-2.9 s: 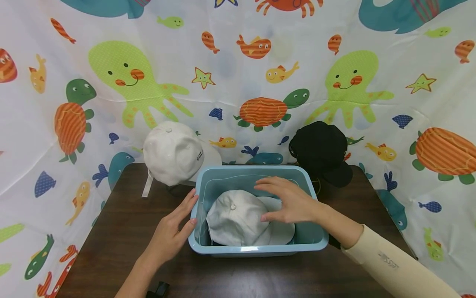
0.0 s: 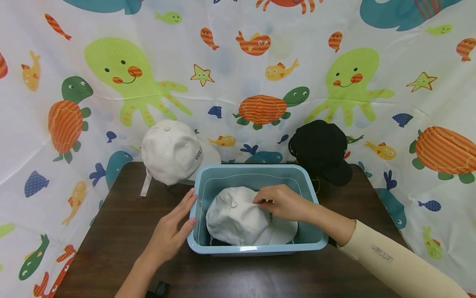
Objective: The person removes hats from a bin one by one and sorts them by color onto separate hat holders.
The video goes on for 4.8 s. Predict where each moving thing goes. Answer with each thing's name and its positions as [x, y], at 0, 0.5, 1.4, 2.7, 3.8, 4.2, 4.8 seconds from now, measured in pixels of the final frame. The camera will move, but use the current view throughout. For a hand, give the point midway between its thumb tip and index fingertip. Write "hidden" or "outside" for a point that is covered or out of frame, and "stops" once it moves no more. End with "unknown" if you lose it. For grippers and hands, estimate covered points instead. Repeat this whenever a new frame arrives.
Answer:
white baseball cap: [244, 217] [246, 214] [251, 208] [250, 187] [239, 154] [231, 141] [213, 127]
right hand: [252, 207] [256, 201] [262, 191] [266, 164] [254, 131] [247, 119] [232, 105]

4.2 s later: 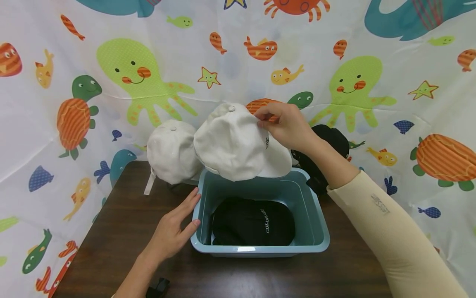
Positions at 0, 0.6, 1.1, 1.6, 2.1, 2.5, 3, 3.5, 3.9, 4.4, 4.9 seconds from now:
white baseball cap: [237, 142] [220, 128] [206, 120] [188, 126] [183, 133] [181, 138] [179, 142] [177, 148] [177, 148] [178, 148] [179, 157]
right hand: [253, 122] [239, 107] [225, 99] [205, 105] [198, 113] [194, 118] [191, 120] [190, 128] [189, 132] [192, 134] [197, 133]

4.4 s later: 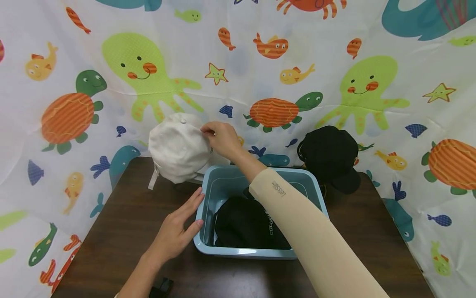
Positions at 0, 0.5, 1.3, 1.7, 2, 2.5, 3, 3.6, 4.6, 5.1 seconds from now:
white baseball cap: [183, 146] [184, 155] stops
left hand: [198, 208] [198, 207] [199, 212] [202, 226] [202, 222] stops
right hand: [198, 131] [203, 131] [224, 123] [236, 133] [241, 133] [252, 143] [266, 161] [275, 186] [264, 211] [261, 213]

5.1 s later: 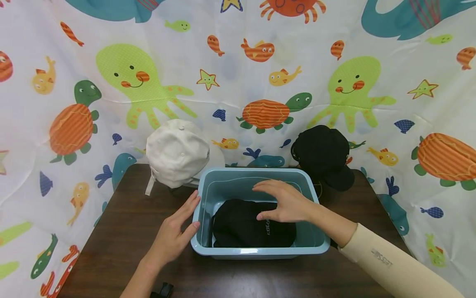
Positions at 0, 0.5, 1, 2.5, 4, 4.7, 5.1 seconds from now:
black baseball cap: [253, 224] [253, 224] [253, 224] [249, 223] [250, 216] [252, 212] [255, 208]
right hand: [251, 204] [247, 209] [246, 217] [249, 217] [255, 202] [258, 196] [264, 191]

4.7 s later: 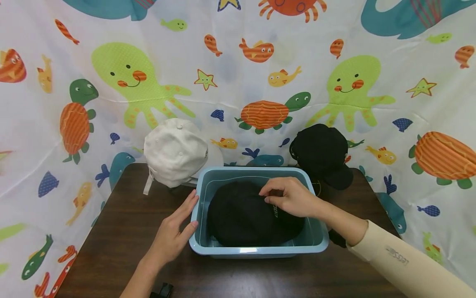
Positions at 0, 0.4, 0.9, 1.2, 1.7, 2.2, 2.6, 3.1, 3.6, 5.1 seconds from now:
black baseball cap: [252, 214] [255, 211] [257, 204] [259, 197] [264, 181] [277, 164] [292, 149] [314, 134] [326, 123] [328, 142]
right hand: [259, 199] [264, 194] [268, 185] [273, 178] [282, 163] [298, 143] [317, 128] [340, 112] [351, 102] [349, 124]

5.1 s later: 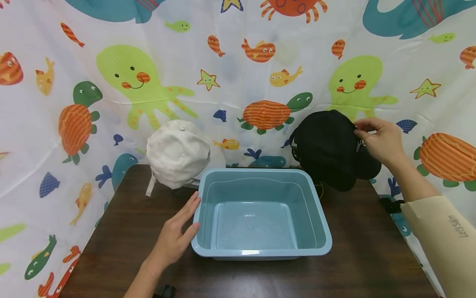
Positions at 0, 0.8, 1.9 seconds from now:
black baseball cap: [332, 145] [332, 153] [325, 152]
right hand: [354, 126] [352, 137] [347, 142]

